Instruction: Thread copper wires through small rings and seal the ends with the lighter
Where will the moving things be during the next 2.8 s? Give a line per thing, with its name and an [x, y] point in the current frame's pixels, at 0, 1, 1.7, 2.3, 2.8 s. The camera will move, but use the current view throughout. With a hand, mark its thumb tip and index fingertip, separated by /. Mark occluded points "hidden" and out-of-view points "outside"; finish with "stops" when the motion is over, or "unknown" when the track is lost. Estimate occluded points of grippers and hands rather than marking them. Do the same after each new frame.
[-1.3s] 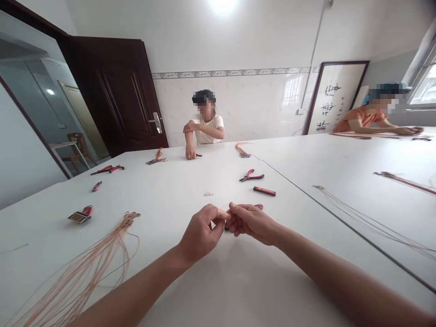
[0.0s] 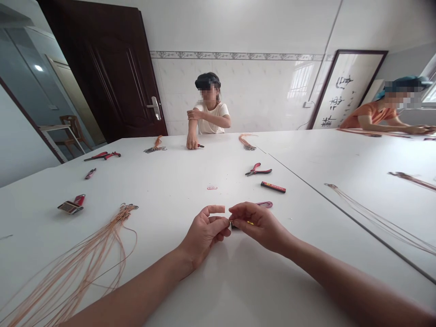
small thread snips with pink handle: [263, 204] hidden [255, 206] [254, 203] [238, 213]
right hand: [237, 221]/[231, 213] [245, 218]/[238, 215] [258, 203]/[258, 209] [255, 203]/[258, 207] [239, 220]/[231, 207]

